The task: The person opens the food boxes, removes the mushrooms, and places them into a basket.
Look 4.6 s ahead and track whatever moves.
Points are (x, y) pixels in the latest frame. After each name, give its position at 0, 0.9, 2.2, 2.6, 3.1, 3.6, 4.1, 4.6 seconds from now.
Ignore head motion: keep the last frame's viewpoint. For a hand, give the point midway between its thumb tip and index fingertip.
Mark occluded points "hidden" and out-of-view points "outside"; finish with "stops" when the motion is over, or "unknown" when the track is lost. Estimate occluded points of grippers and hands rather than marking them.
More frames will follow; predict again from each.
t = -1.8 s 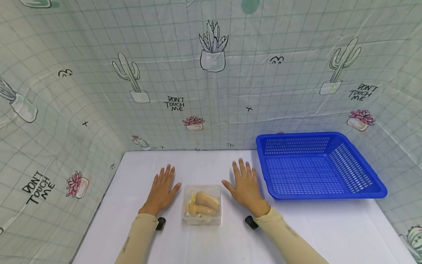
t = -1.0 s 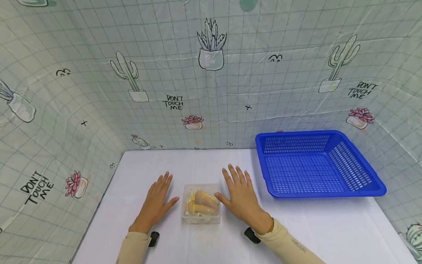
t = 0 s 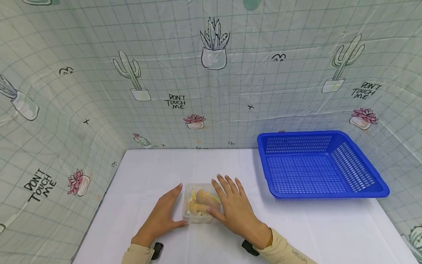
left hand: (187, 202) (193, 200) stops
right hand: (212, 192) (208, 198) (206, 212) stops

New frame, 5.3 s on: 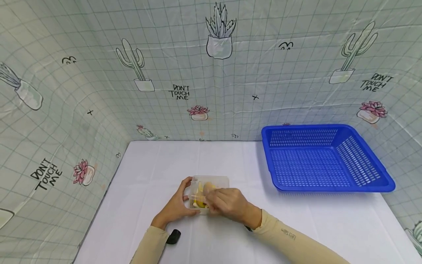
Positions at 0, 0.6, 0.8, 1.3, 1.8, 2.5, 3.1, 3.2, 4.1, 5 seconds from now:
clear plastic food box with hinged lid: (210, 196) (209, 199) (210, 199) (210, 200) (212, 199) (220, 199) stops
right hand: (210, 195) (211, 188) (211, 186) (211, 182) (213, 165) (222, 151) (224, 152) (224, 153) (228, 186) (228, 190)

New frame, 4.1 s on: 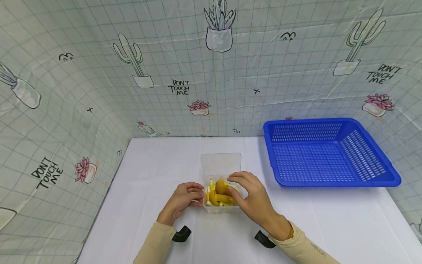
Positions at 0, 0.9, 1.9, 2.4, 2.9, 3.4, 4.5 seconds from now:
large yellow-brown mushroom: (226, 189) (226, 189) (226, 189) (225, 188) (226, 188) (225, 188) (235, 176)
right hand: (229, 183) (229, 187) (228, 188) (229, 190) (230, 190) (228, 189) (235, 176)

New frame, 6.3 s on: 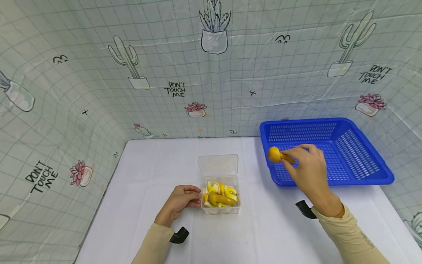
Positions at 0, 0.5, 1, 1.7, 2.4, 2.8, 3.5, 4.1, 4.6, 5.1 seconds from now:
large yellow-brown mushroom: (280, 155) (295, 149) (303, 143) (299, 138) (295, 146) (300, 149) stops
right hand: (283, 157) (297, 150) (306, 144) (302, 140) (297, 146) (297, 150) (285, 151) (259, 168) (241, 184) (231, 192)

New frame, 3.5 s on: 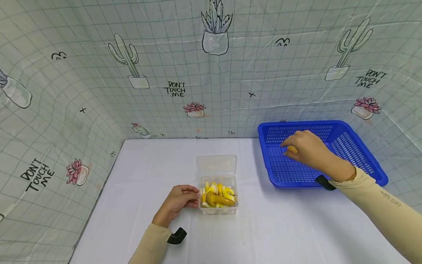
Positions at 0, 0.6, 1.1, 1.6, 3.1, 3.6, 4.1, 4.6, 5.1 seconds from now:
clear plastic food box with hinged lid: (218, 196) (218, 196) (218, 196) (218, 196) (218, 196) (224, 191) stops
large yellow-brown mushroom: (219, 199) (219, 199) (219, 199) (219, 199) (225, 199) (226, 194) (227, 189) (228, 179) (253, 160)
left hand: (202, 193) (202, 193) (201, 193) (202, 193) (206, 192) (208, 188) stops
right hand: (283, 152) (257, 169) (239, 184) (229, 192) (234, 199) (235, 191) (235, 186) (237, 178) (263, 161)

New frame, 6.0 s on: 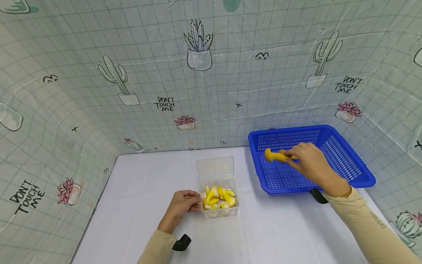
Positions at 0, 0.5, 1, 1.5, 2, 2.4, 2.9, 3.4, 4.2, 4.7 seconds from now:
large yellow-brown mushroom: (277, 157) (283, 161) (288, 168) (295, 169) stops
right hand: (285, 159) (290, 163) (294, 169) (293, 166) (272, 169) (252, 180) (232, 190) (227, 191) stops

